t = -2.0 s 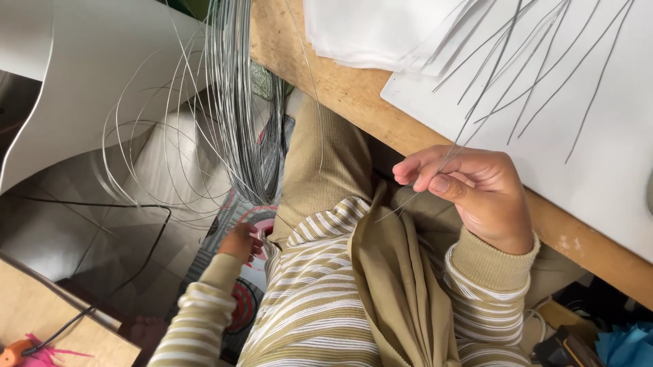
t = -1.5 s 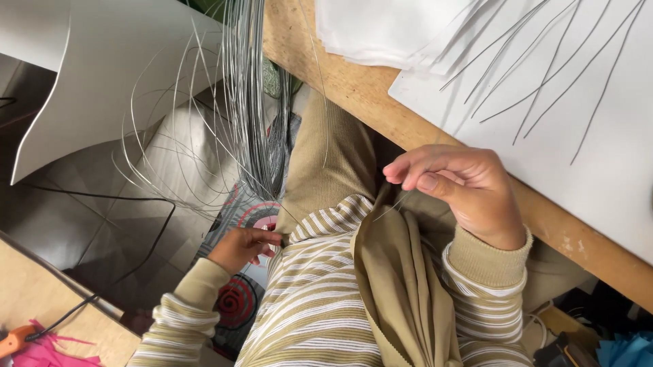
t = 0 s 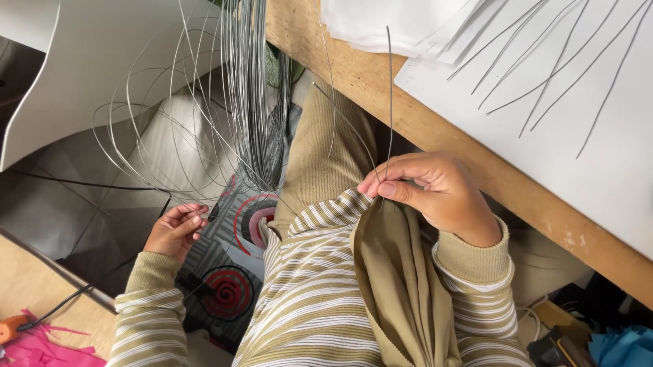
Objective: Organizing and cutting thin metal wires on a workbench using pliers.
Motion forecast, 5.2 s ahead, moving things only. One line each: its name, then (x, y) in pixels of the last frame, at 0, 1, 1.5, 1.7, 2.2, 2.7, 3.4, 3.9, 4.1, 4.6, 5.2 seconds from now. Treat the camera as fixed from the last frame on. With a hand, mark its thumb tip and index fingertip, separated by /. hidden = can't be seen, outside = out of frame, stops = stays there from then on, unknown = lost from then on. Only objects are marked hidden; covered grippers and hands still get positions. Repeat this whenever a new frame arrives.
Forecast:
long thin metal wire: (391, 117) (398, 112) (507, 131) (527, 120) (629, 90) (571, 79) (572, 94) (552, 93) (542, 95) (548, 96) (531, 67)
shorter thin metal wire: (352, 127) (359, 127) (438, 120) (478, 143) (509, 58) (554, 60) (565, 84) (554, 86) (542, 95) (561, 76) (539, 54)
right hand: (377, 187)/(371, 196) (383, 187)/(376, 194) (480, 159)/(458, 165) (501, 140)/(481, 147) (524, 156)/(506, 161) (517, 136)/(503, 138) (517, 137)/(497, 142) (509, 135)/(492, 137) (511, 132)/(504, 121) (547, 93)/(520, 93) (518, 113)/(504, 91)

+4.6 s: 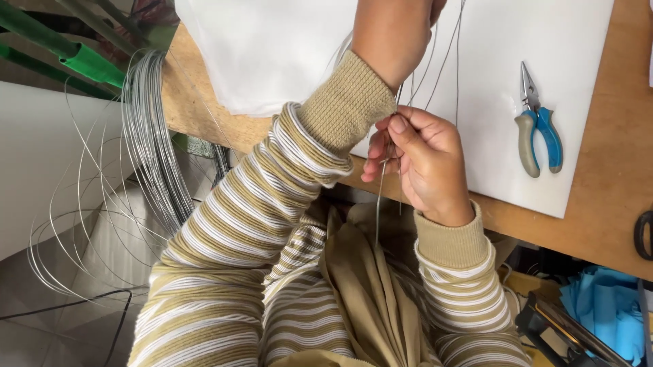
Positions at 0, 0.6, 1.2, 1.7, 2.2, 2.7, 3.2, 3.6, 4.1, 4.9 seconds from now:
long thin metal wire: (393, 122) (384, 101) (374, 97) (381, 96) (383, 92) (381, 118) (373, 94) (375, 96) (369, 102) (376, 130)
shorter thin metal wire: (395, 107) (385, 90) (373, 86) (381, 92) (383, 87) (373, 112) (372, 88) (375, 90) (368, 96) (381, 118)
left hand: outside/(425, 21) (339, 45)/(345, 62) outside/(378, 10) outside/(379, 5) outside outside outside outside outside outside
right hand: (392, 120)/(377, 124) (383, 138)/(368, 125) (380, 154)/(377, 146) (386, 124)/(386, 113) (387, 105)/(377, 107) (376, 131)/(377, 134) (374, 151)/(376, 119) (366, 162)/(367, 155) (365, 168)/(372, 167) (362, 162)/(364, 164)

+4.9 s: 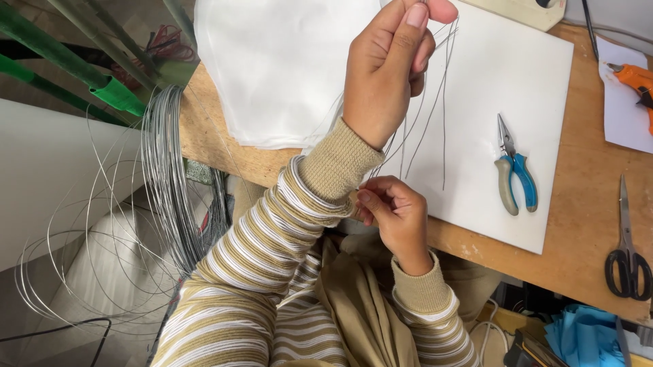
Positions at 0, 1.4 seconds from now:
long thin metal wire: (377, 163) (511, 283)
shorter thin metal wire: (383, 153) (404, 109)
left hand: (419, 8)/(452, 17) (427, 38)/(431, 40)
right hand: (362, 191)/(364, 193) (509, 280)/(505, 275)

